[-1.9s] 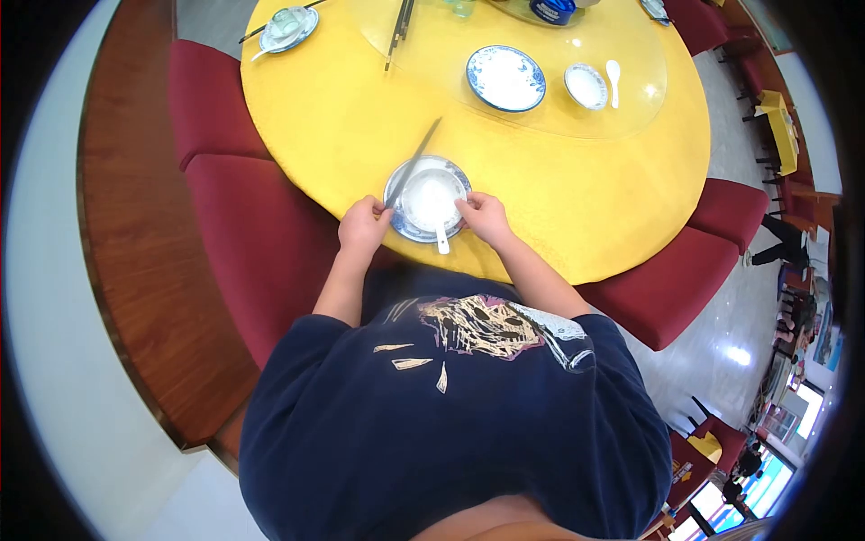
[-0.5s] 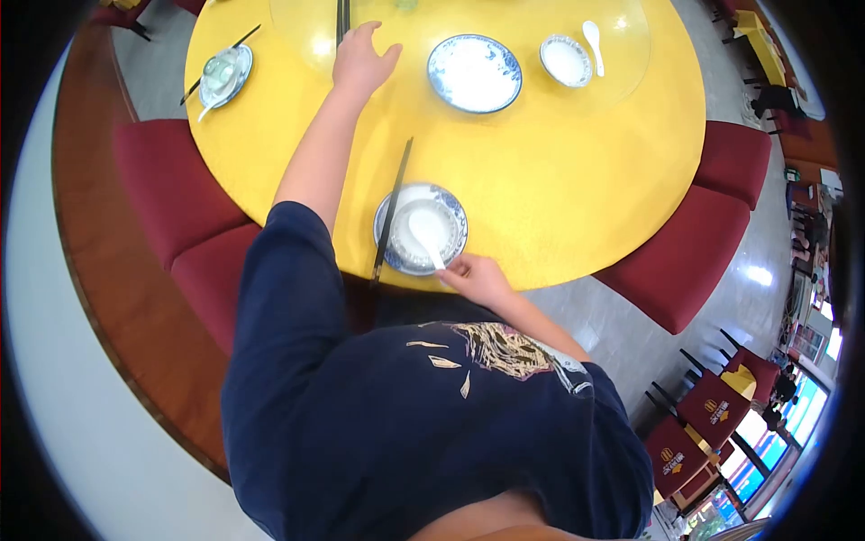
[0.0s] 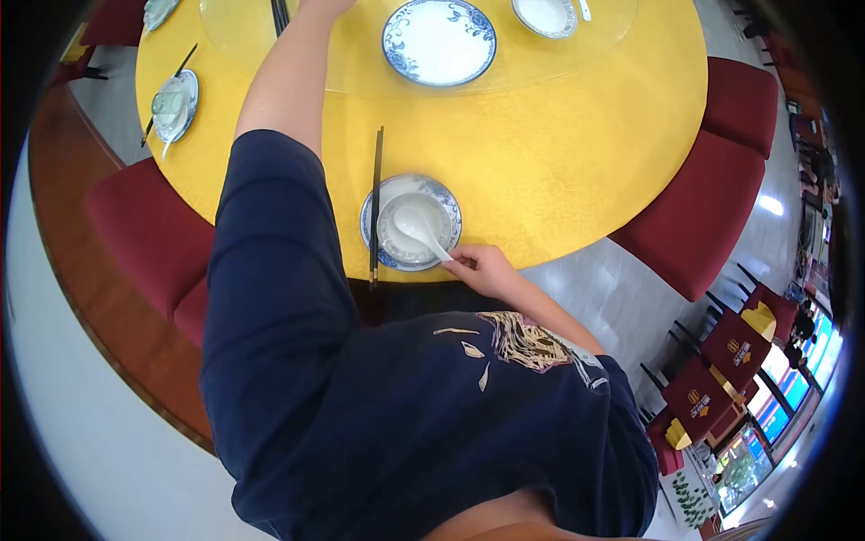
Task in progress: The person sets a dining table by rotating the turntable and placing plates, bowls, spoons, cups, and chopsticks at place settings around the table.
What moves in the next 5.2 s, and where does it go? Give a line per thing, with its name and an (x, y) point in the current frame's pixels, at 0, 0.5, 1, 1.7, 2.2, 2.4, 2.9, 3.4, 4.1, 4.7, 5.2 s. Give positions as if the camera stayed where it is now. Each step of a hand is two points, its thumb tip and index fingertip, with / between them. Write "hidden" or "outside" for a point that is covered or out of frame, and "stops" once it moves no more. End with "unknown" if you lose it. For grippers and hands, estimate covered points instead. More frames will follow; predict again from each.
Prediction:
white ceramic spoon: (422, 231) (453, 204) (461, 208) (455, 214) (444, 231) (445, 224) (451, 216) (446, 218) (443, 228) stops
small green glass cup: (357, 57) (384, 150) (413, 244) (427, 234) (429, 225) (428, 230) (427, 235) (427, 235) (442, 234) (426, 218) (422, 229)
left hand: outside outside (432, 255)/(402, 248) (431, 253)/(418, 226) (436, 249)/(435, 223) (440, 250)/(436, 217) (437, 264)/(425, 230) (439, 265)/(424, 233) (478, 244)/(461, 206) (466, 213)/(429, 195) (447, 80)/(436, 94)
right hand: (448, 265)/(450, 263) (473, 247)/(467, 245) (476, 259)/(474, 254) (463, 269)/(462, 261) (458, 258)/(457, 262) (464, 266)/(470, 263) (462, 265)/(464, 226) (464, 270)/(467, 227) (507, 259)/(506, 228) (526, 209)/(513, 200) (569, 27)/(562, 45)

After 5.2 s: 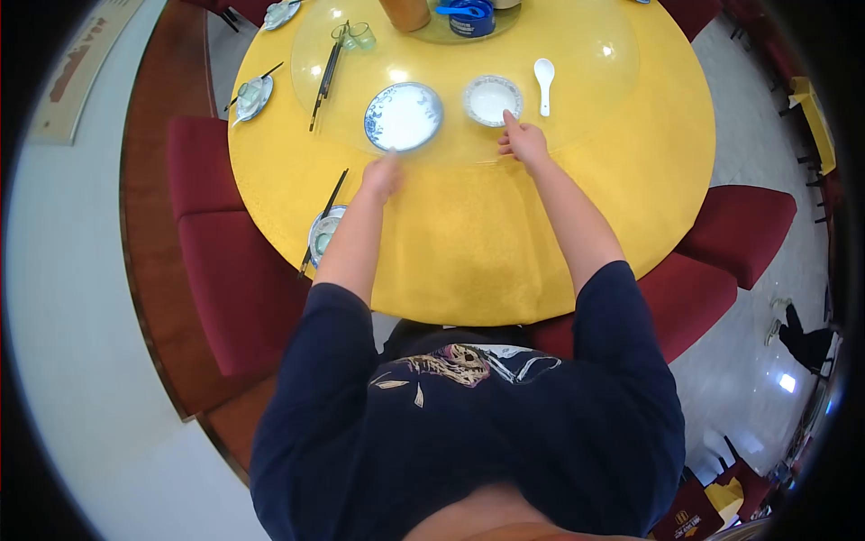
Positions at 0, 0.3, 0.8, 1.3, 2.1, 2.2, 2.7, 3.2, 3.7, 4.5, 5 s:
blue-and-white plate: (403, 118) (405, 115) (400, 121) (393, 123) (551, 241) (550, 239) (563, 237) (592, 234) stops
small white patterned bowl: (492, 101) (496, 102) (489, 104) (489, 108) (580, 263) (577, 264) (567, 257) (592, 241) stops
left hand: (394, 149)/(394, 160) (398, 140)/(399, 157) (395, 147)/(393, 161) (372, 144)/(376, 147) (527, 249)/(520, 257) (529, 247)/(522, 255) (533, 252)/(521, 258) (565, 252)/(559, 261) (526, 275)/(527, 279) (358, 116)/(370, 111) (312, 109)/(303, 105)
right hand: (505, 116)/(506, 136) (508, 114)/(513, 136) (504, 121)/(507, 138) (510, 123)/(513, 135) (578, 290)/(567, 292) (575, 290)/(563, 291) (565, 282)/(554, 286) (584, 264)/(569, 265) (549, 266)/(536, 266) (562, 253)/(553, 254) (557, 252)/(552, 256)

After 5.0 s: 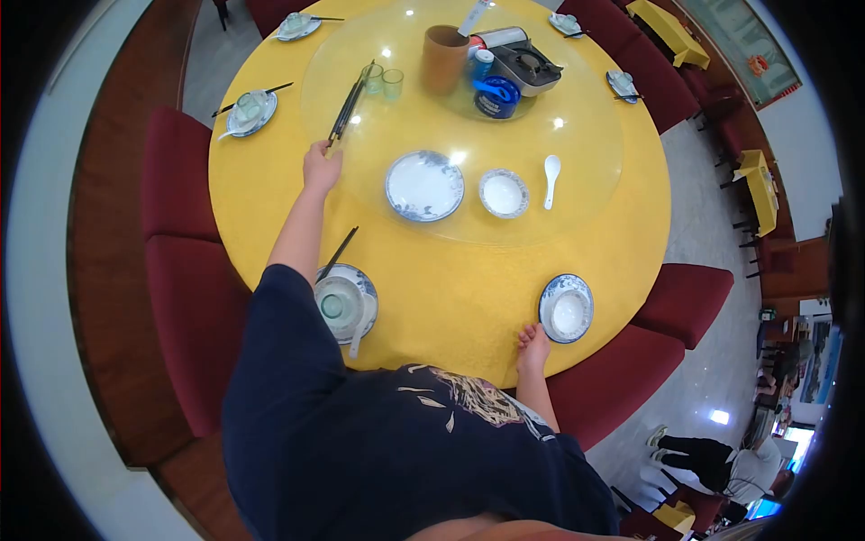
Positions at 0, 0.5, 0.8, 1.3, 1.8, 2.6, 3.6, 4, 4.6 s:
pair of black chopsticks: (346, 111) (343, 115) (340, 113) (340, 114) (322, 143) (490, 321) (445, 318) (484, 323) (558, 313)
left hand: (337, 151)/(325, 143) (333, 151)/(319, 143) (329, 150)/(318, 144) (328, 145)/(321, 144) (315, 174)/(317, 172) (473, 357)/(476, 327) (468, 336)/(464, 331) (468, 329)/(467, 327) (446, 333)/(448, 332)
right hand: (541, 323)/(534, 325) (536, 325)/(531, 329) (535, 324)/(531, 328) (538, 324)/(529, 329) (522, 331)/(512, 335) (481, 342)/(486, 342) (463, 344)/(462, 336) (496, 363)/(494, 347) (543, 345)/(550, 334)

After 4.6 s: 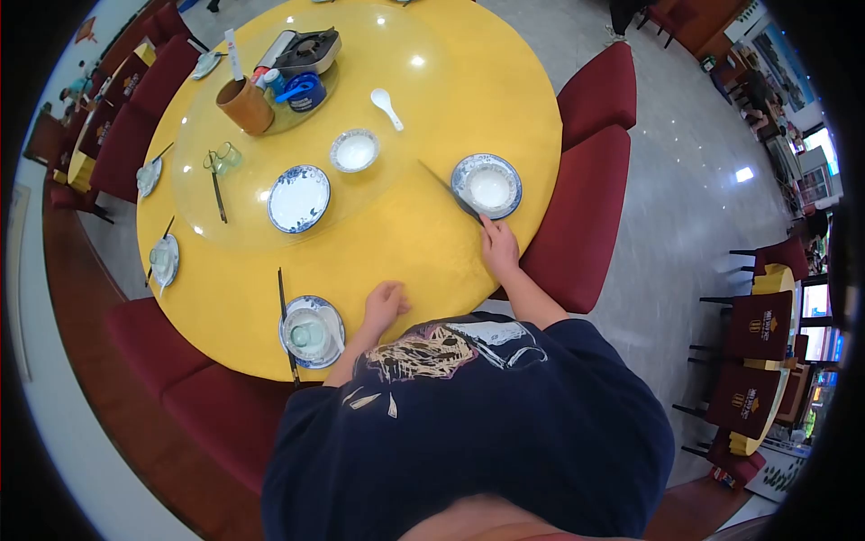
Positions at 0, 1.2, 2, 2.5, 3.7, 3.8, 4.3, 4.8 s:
pair of black chopsticks: (457, 196) (475, 202) stops
white ceramic spoon: (387, 107) (387, 107) (387, 107) (383, 104) (508, 170) (509, 171) (518, 177) (518, 177)
left hand: (399, 288)/(403, 287) (398, 290)/(401, 284) (398, 292)/(400, 288) (415, 308)/(410, 300) (412, 309)/(408, 300) (415, 309)/(408, 300) (293, 290)/(286, 278) (222, 187)/(199, 180)
right hand: (485, 232)/(483, 219) (497, 194)/(522, 188) (409, 132)/(422, 119) (393, 122)/(402, 121) (526, 177)/(529, 174) (527, 180)/(529, 175) (463, 248)/(470, 243) (432, 285)/(442, 306)

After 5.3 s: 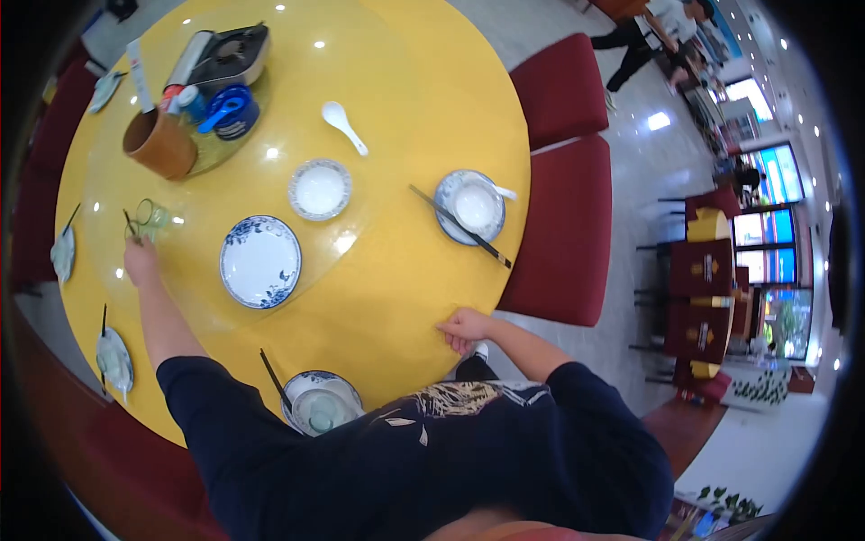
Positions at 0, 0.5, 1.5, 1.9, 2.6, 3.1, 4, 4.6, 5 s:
small green glass cup: (139, 230) (123, 238) (499, 193) (480, 201) stops
left hand: (145, 236)/(136, 237) (124, 251)/(118, 252) (444, 449)/(441, 450) (443, 432)/(439, 433) (400, 415)/(397, 416) (396, 405)/(391, 407) (554, 263)/(542, 265) (579, 169)/(563, 172) (567, 110)/(560, 118)
right hand: (438, 326)/(451, 344) (442, 329)/(449, 343) (502, 206)/(500, 175) (486, 221)/(477, 191) (581, 199)/(576, 176) (558, 367)/(559, 367) (607, 318)/(603, 323) (613, 190)/(613, 194) (606, 109)/(604, 113)

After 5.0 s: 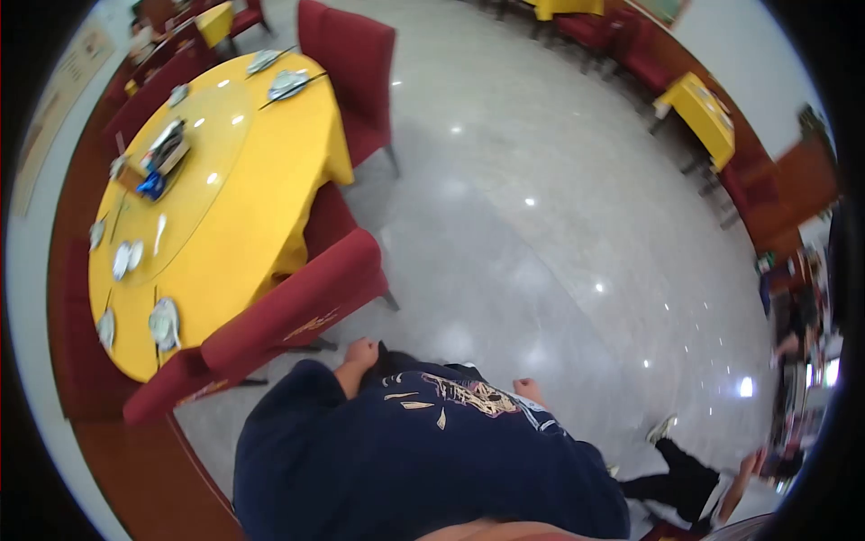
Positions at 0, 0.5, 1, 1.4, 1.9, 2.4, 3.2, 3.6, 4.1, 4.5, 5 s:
round glass turntable: (176, 176) (176, 176) (176, 176) (176, 176) (176, 176) (185, 179) (179, 171) (183, 172) (186, 168) (191, 169) (188, 161)
blue-and-white plate: (122, 261) (122, 261) (122, 261) (122, 261) (122, 261) (122, 261) (122, 261) (122, 261) (122, 261) (122, 261) (221, 248)
left hand: (376, 342)/(370, 345) (396, 351)/(391, 362) (405, 305)/(407, 316) (420, 253)/(422, 263) (421, 243)/(429, 248) (400, 224)/(409, 224) (374, 229)/(384, 230) (385, 228)/(396, 229) (320, 197)/(331, 197) (220, 194)/(227, 203) (216, 207)/(220, 209)
right hand: (514, 380)/(517, 384) (504, 268)/(505, 272) (543, 188)/(546, 197) (426, 120)/(428, 125) (289, 135)/(294, 148) (235, 155)/(239, 169) (256, 137)/(263, 151) (245, 149)/(253, 161) (246, 137)/(249, 143) (249, 117)/(253, 125) (237, 133)/(245, 141)

